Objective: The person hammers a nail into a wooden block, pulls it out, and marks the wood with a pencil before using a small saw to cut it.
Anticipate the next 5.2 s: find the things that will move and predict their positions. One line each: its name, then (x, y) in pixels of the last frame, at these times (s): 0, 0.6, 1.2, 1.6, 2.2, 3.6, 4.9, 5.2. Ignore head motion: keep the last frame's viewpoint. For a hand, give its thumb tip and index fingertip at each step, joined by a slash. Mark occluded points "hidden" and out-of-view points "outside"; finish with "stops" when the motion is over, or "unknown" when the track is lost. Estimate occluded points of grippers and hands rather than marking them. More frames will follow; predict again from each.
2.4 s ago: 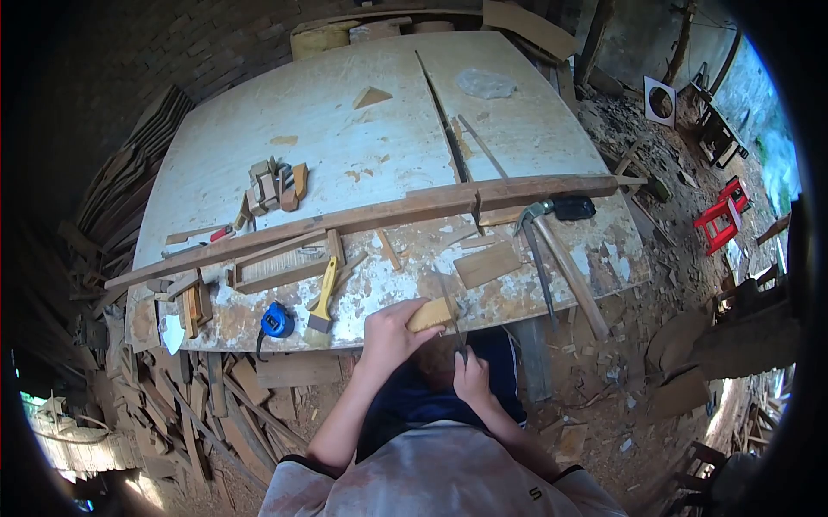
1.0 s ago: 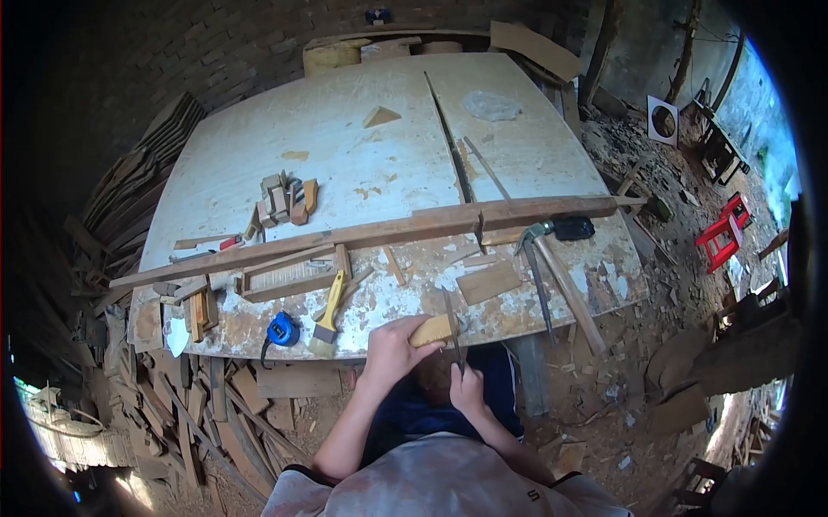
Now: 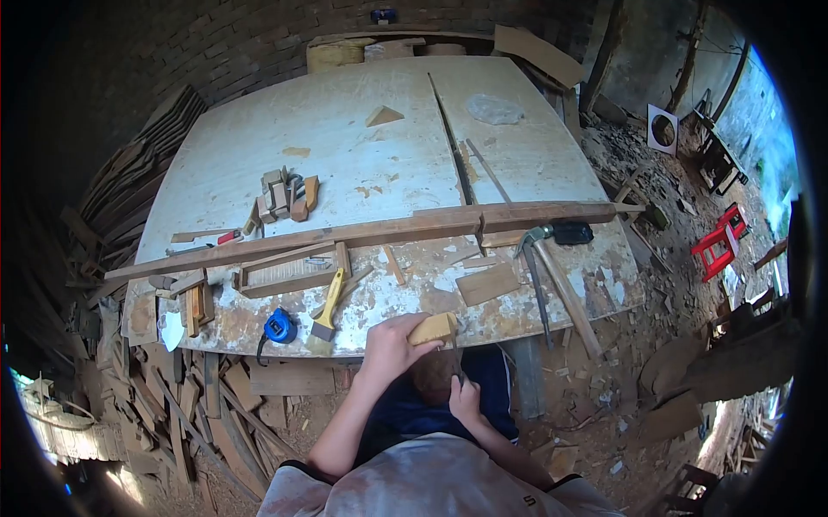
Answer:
metal file with black handle: (455, 349) (453, 333) (456, 336) (455, 346) (457, 353) (457, 349) (452, 330) (453, 334)

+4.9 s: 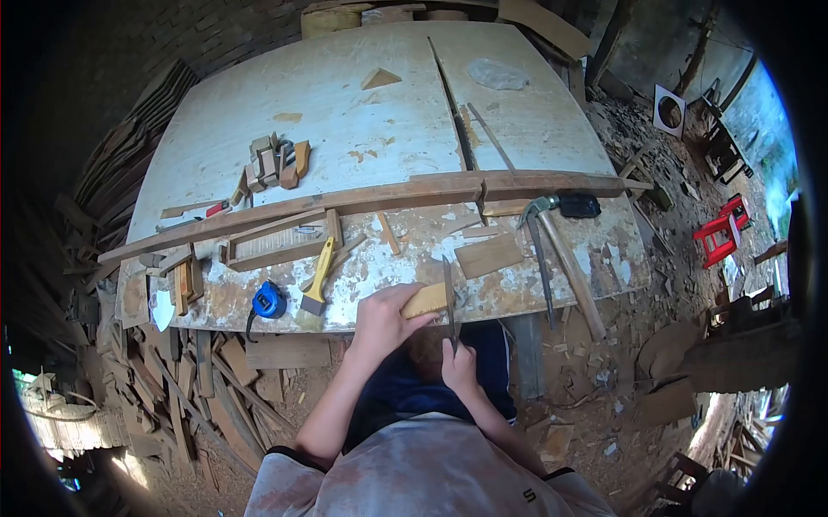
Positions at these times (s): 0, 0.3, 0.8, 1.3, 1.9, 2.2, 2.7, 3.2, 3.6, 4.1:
metal file with black handle: (450, 304) (451, 308) (452, 307) (453, 312) (457, 315) (457, 312) (458, 326) (459, 326) (458, 314) (456, 325)

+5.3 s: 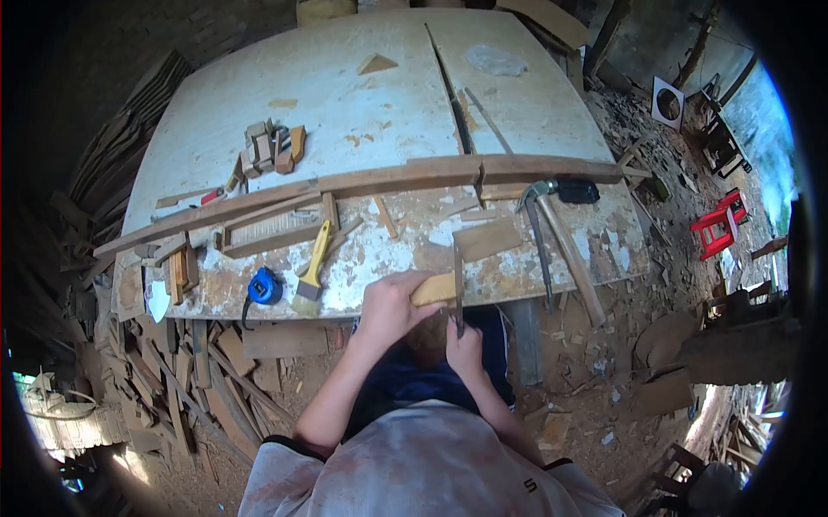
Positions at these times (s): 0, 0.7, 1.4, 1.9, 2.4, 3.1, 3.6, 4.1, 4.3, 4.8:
metal file with black handle: (459, 288) (460, 316) (461, 303) (463, 298) (463, 312) (463, 317) (464, 302) (469, 308) (476, 288) (475, 276)
right hand: (449, 324)/(447, 326) (450, 329)/(447, 336) (448, 330)/(446, 338) (448, 325)/(446, 333) (454, 324)/(450, 330) (457, 332)/(454, 340) (454, 327)/(454, 337) (455, 329)/(454, 335) (461, 327)/(461, 331) (471, 332)/(465, 335)

